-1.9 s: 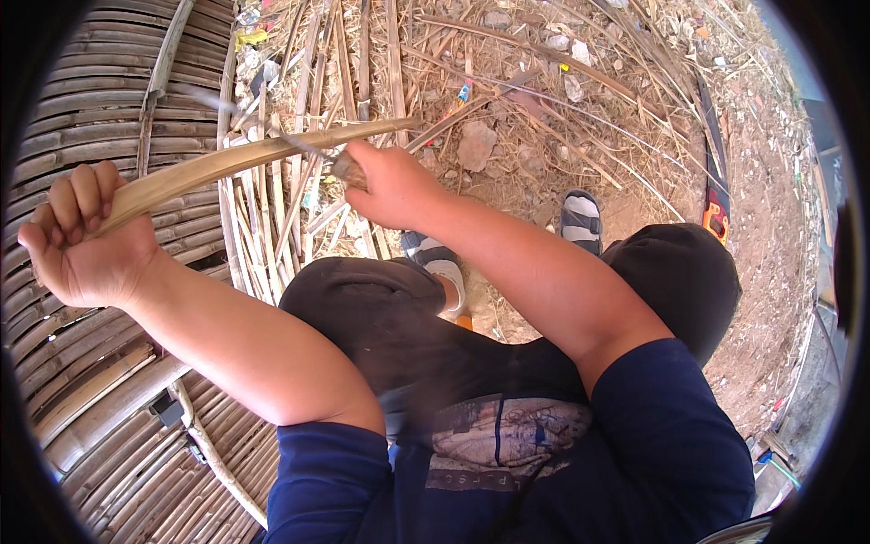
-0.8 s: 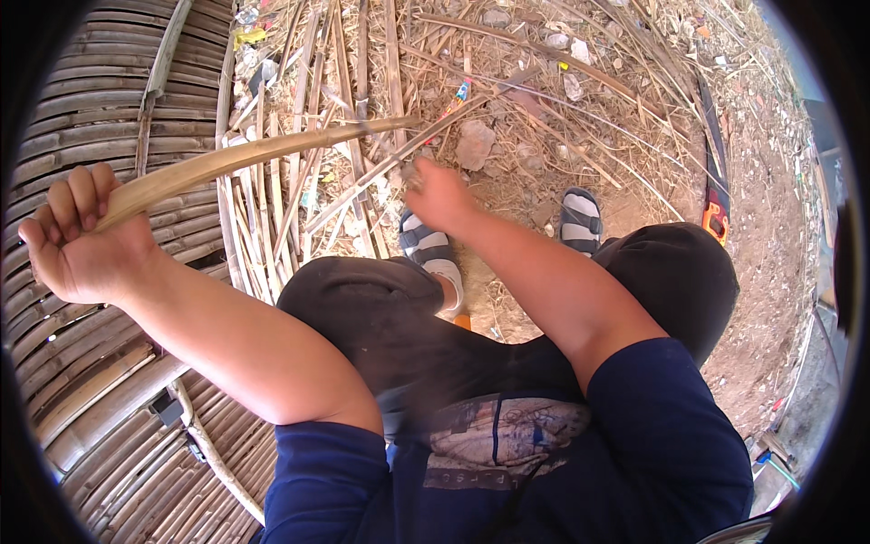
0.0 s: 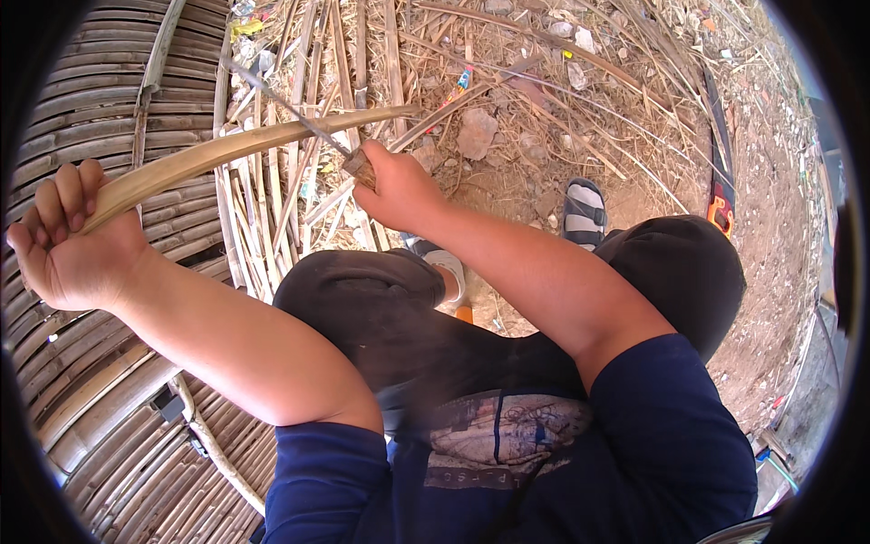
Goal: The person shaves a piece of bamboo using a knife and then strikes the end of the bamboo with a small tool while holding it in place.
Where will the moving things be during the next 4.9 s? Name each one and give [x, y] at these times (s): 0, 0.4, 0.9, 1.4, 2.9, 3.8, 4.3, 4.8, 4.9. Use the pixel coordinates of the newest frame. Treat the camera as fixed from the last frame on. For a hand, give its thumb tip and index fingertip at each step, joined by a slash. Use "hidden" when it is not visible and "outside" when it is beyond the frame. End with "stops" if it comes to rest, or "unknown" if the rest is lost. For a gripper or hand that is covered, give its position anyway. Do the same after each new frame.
pale bamboo strip: [242, 143] [242, 140] [239, 144] [241, 142] [217, 166] outside outside outside [414, 6]
machete with wooden handle: [302, 120] [390, 121] [424, 131] [416, 142] [426, 121] outside hidden hidden hidden
left hand: [31, 221]/[51, 248] [25, 218]/[52, 240] [34, 214]/[52, 228] [29, 226]/[55, 247] [32, 247]/[54, 258] [59, 196]/[72, 181] [527, 57]/outside [370, 94]/[338, 84] [335, 130]/[308, 130]
right hand: [369, 187]/[372, 160] [418, 185]/[425, 163] [445, 194]/[453, 174] [428, 192]/[436, 171] [447, 182]/[457, 165] outside outside outside [627, 19]/outside

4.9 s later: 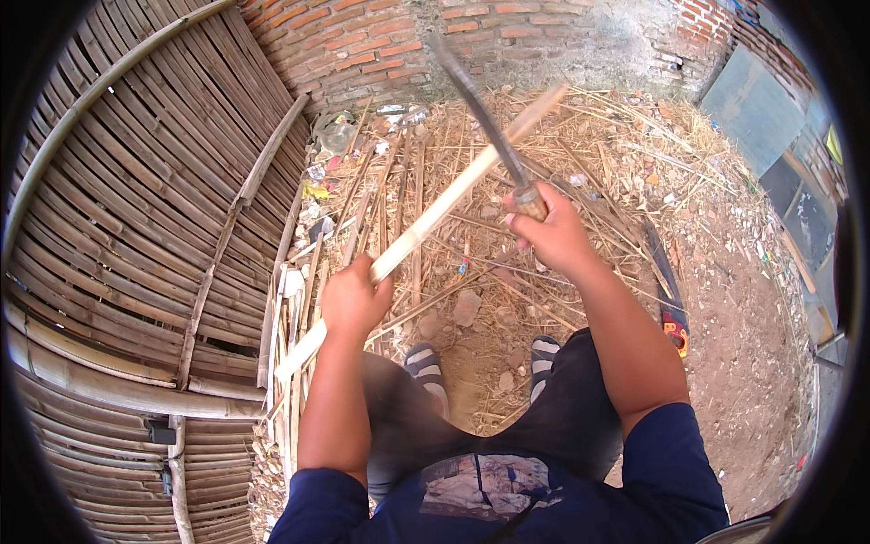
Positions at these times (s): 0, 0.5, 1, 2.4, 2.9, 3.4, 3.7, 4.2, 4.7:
pale bamboo strip: [428, 222] [414, 220] [424, 224] [446, 209] [445, 216] [445, 232] [468, 235] [468, 232] [467, 226]
machete with wooden handle: [492, 129] [474, 159] [472, 166] [406, 263] [408, 260] [523, 154] [574, 170] [599, 180] [606, 180]
left hand: [386, 276]/[372, 273] [370, 283]/[356, 288] [379, 286]/[366, 288] [384, 285]/[371, 285] [382, 287]/[373, 286] [391, 286]/[381, 285] [420, 275]/[395, 265] outside/[348, 447] [411, 451]/[365, 428]
right hand: [508, 221]/[506, 204] [515, 220]/[520, 213] [508, 224]/[509, 211] [487, 264]/[486, 250] [471, 269]/[485, 252] [499, 205]/[508, 205] [517, 193]/[531, 196] [546, 188]/[558, 199] [556, 185]/[564, 192]

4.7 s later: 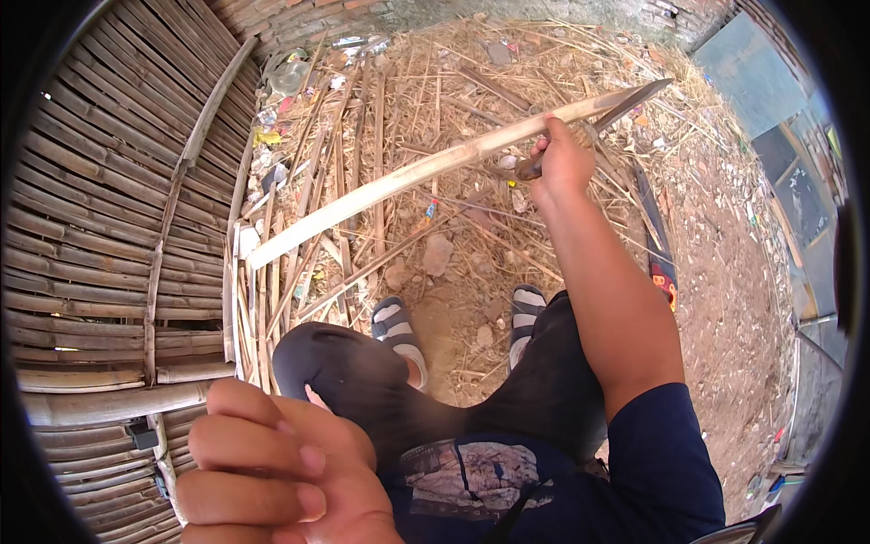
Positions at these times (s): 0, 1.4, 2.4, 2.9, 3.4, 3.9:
pale bamboo strip: [435, 165] [341, 161] [372, 144] [378, 143] [379, 141] [372, 126]
machete with wooden handle: [608, 118] [600, 131] [462, 24] [402, 63] [399, 65] [377, 55]
left hand: outside/[300, 539] [244, 150]/[244, 138] [366, 114]/[362, 105] [373, 105]/[356, 109] [372, 105]/[356, 109] [349, 181]/[347, 162]
right hand: [547, 118]/[554, 127] [567, 125]/[564, 139] [504, 163]/[484, 134] [444, 183]/[429, 150] [435, 192]/[424, 159] [402, 211]/[407, 161]

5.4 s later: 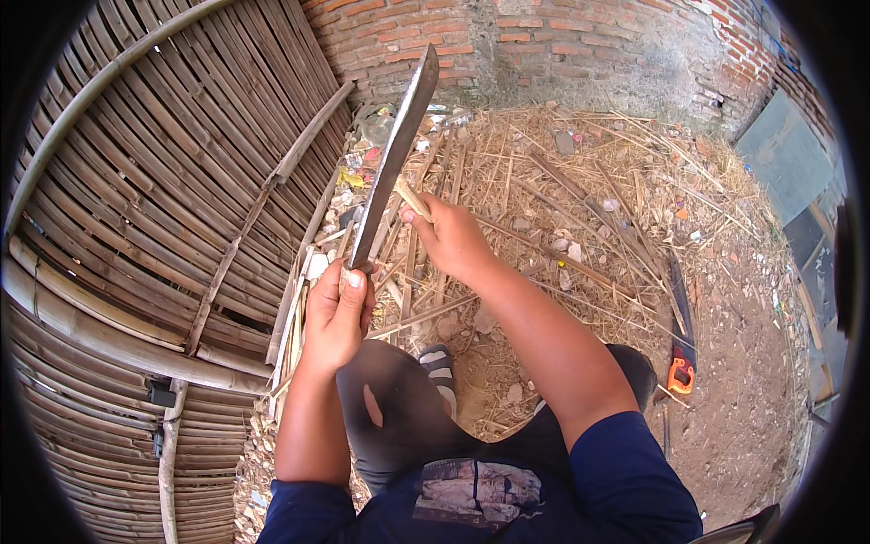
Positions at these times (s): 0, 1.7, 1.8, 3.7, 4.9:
pale bamboo strip: [435, 224] [430, 231] [433, 232] [441, 250] [433, 253]
machete with wooden handle: [387, 177] [294, 172] [297, 168] [425, 179] [411, 190]
hammer with dark handle: [666, 430] [666, 430] [668, 426] [661, 250] [645, 67]
left hand: [354, 269]/[374, 271] [287, 238]/[296, 238] [286, 232]/[295, 235] [389, 262]/[366, 281] [383, 264]/[363, 288]
right hand: [408, 214]/[414, 208] [632, 406]/[648, 396] [640, 411]/[659, 402] [651, 255]/[655, 227] [645, 144]/[630, 80]

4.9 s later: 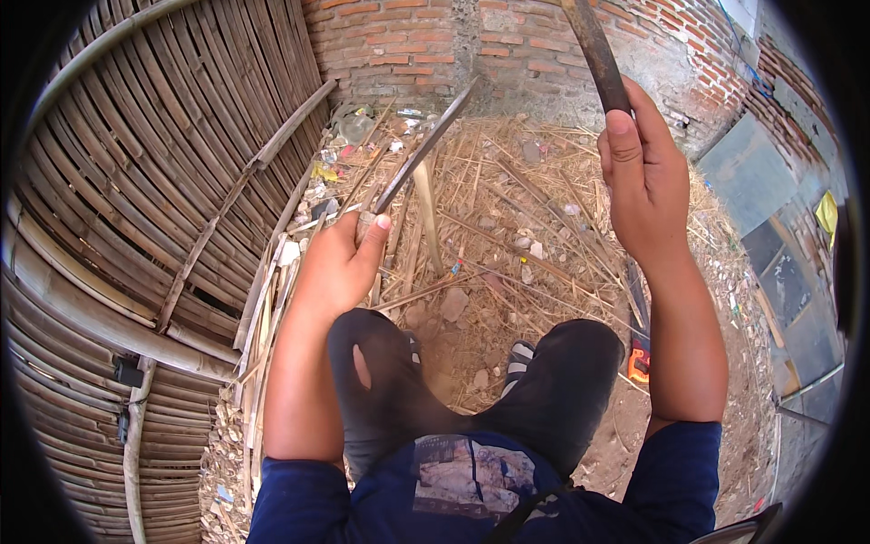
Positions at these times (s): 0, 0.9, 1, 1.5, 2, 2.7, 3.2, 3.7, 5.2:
machete with wooden handle: [415, 160] [418, 160] [415, 160] [418, 161] [408, 165] [404, 166] [420, 166] [379, 153] [404, 175]
hammer with dark handle: [602, 65] [535, 89] [580, 82] [560, 98] [577, 87] [481, 144] [471, 158] [472, 162] [459, 157]
left hand: [385, 220]/[361, 246] [396, 216]/[374, 237] [395, 214]/[374, 234] [395, 218]/[377, 239] [387, 220]/[371, 241] [384, 218]/[379, 240] [396, 223]/[389, 245] [363, 215]/[356, 241] [385, 229]/[373, 249]
right hand: [604, 118]/[596, 82] [555, 134]/[552, 106] [586, 125]/[585, 88] [562, 148]/[564, 109] [581, 127]/[580, 87] [509, 177]/[509, 146] [500, 191]/[500, 162] [500, 192]/[500, 164] [499, 171]/[509, 154]

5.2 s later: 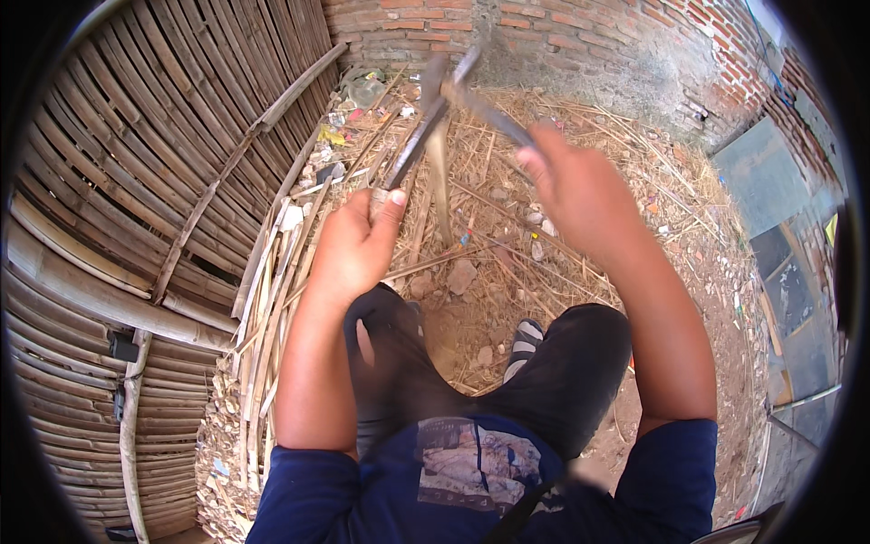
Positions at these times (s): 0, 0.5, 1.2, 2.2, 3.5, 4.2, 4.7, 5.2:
machete with wooden handle: [420, 136] [440, 134] [420, 120] [412, 117] [427, 137] [424, 136] [408, 131] [399, 130]
hammer with dark handle: [492, 116] [506, 123] [516, 93] [499, 86] [574, 50] [609, 52] [585, 61] [579, 42]
left hand: [396, 194]/[381, 215] [415, 194]/[395, 215] [403, 180]/[383, 204] [394, 181]/[374, 207] [406, 220]/[381, 213] [405, 220]/[380, 218] [395, 216]/[367, 222] [382, 216]/[362, 212]
right hand: [530, 137]/[540, 120] [541, 150]/[548, 132] [550, 134]/[555, 132] [528, 120]/[542, 119] [593, 93]/[591, 93] [601, 101]/[600, 97] [604, 100]/[595, 95] [587, 72]/[586, 66]

